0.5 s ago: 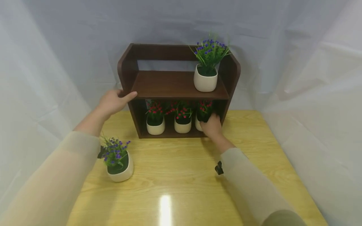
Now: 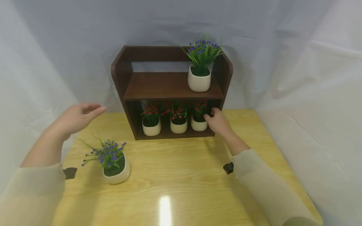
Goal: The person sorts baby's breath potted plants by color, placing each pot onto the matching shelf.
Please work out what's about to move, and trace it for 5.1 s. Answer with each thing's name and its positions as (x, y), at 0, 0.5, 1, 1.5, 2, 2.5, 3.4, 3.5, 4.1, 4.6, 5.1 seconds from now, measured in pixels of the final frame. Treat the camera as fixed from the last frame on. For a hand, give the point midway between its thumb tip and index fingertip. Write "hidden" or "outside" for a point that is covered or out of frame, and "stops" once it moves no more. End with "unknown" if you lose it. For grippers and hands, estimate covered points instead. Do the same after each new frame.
white pot of purple baby's breath: (115, 165) (115, 165) (115, 165) (115, 165) (116, 165) (116, 166) (119, 153) (121, 151) (130, 137) (136, 120) (141, 100)
left hand: (100, 106) (75, 128) (77, 159) (99, 167) (109, 163) (108, 164) (112, 154) (114, 152) (123, 140) (129, 127) (137, 107)
right hand: (204, 111) (218, 97) (214, 90) stops

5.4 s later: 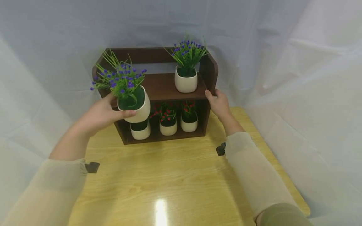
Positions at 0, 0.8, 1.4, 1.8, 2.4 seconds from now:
white pot of purple baby's breath: (131, 97) (136, 86) (138, 80) (139, 77) (140, 74)
left hand: (129, 100) (130, 89) (133, 81) (137, 83) (136, 79)

